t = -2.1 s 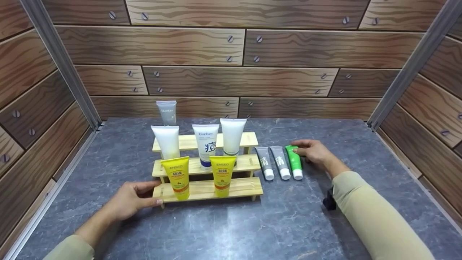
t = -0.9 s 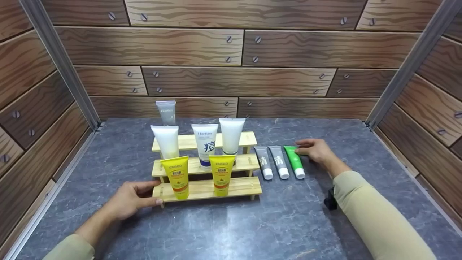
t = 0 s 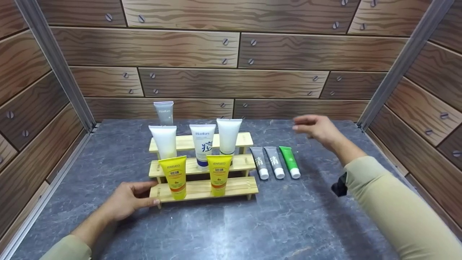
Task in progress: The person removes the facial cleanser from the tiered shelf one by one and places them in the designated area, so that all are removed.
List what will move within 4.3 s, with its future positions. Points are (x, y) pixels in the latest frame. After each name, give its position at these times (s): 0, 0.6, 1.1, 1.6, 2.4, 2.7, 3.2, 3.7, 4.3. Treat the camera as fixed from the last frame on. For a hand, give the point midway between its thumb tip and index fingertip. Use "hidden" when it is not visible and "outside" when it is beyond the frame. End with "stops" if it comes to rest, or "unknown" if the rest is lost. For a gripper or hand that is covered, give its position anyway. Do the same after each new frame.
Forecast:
small gray tube with white cap: (166, 120) (166, 120) (166, 120) (166, 120) (166, 119) (166, 118) (171, 111) (186, 103) (219, 84)
right hand: (298, 128) (258, 87) (206, 84) (178, 97) (171, 118) (174, 118) (179, 108) (195, 95) (228, 73)

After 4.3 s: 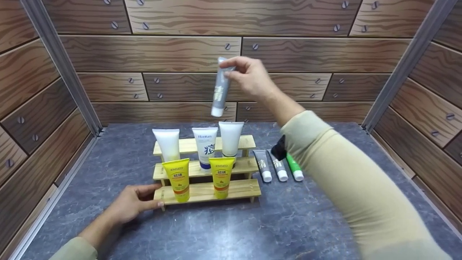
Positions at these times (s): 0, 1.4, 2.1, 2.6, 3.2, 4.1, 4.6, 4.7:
small gray tube with white cap: (221, 88) (301, 112) (314, 129) (317, 138) (318, 147) (315, 156) (314, 159) (314, 160)
right hand: (230, 77) (304, 97) (317, 115) (320, 124) (320, 133) (315, 142) stops

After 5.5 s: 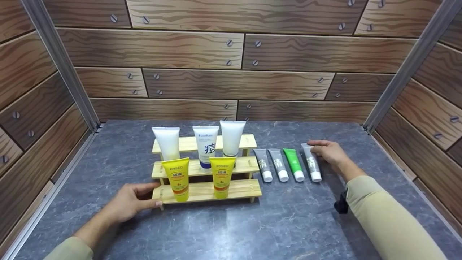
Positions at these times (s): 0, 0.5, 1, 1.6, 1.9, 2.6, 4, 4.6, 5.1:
right hand: (313, 149) (311, 151) (310, 153) (310, 153) (312, 153) (312, 156) (320, 149) (306, 124) (274, 125)

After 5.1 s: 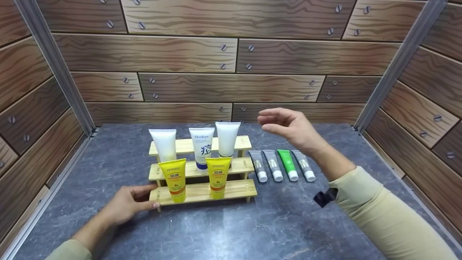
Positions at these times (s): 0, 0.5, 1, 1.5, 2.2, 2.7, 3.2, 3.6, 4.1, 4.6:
white tube with dark green cap: (227, 144) (227, 144) (227, 144) (226, 143) (228, 138) (239, 138) (261, 133) (284, 131) (307, 135) (326, 141)
right hand: (268, 126) (248, 130) (235, 138) (231, 142) (233, 137) (244, 131) (269, 127) (291, 121) (312, 123) (328, 129)

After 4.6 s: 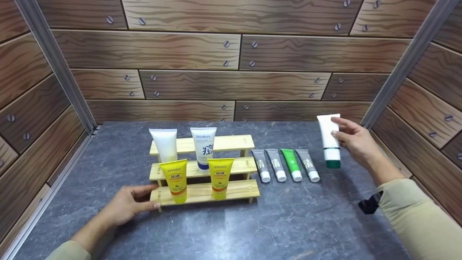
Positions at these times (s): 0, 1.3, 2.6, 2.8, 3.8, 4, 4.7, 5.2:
white tube with dark green cap: (331, 141) (334, 166) stops
right hand: (333, 129) (332, 153) (328, 153) (328, 153) (330, 154) (331, 154) (335, 153) (337, 144)

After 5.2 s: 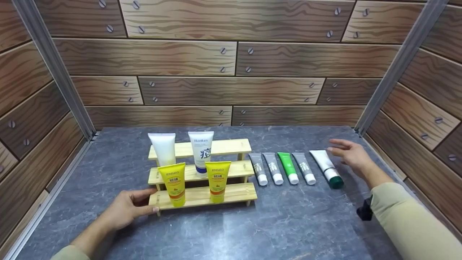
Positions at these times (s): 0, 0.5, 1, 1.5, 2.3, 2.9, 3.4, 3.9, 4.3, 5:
white tube with blue band and lettering: (202, 153) (202, 153) (202, 153) (202, 153) (202, 153) (204, 152) (212, 148) (233, 144) (250, 145) (269, 160)
right hand: (333, 147) (319, 136) (282, 128) (234, 136) (209, 148) (209, 150) (219, 141) (240, 132) (259, 132) (276, 145)

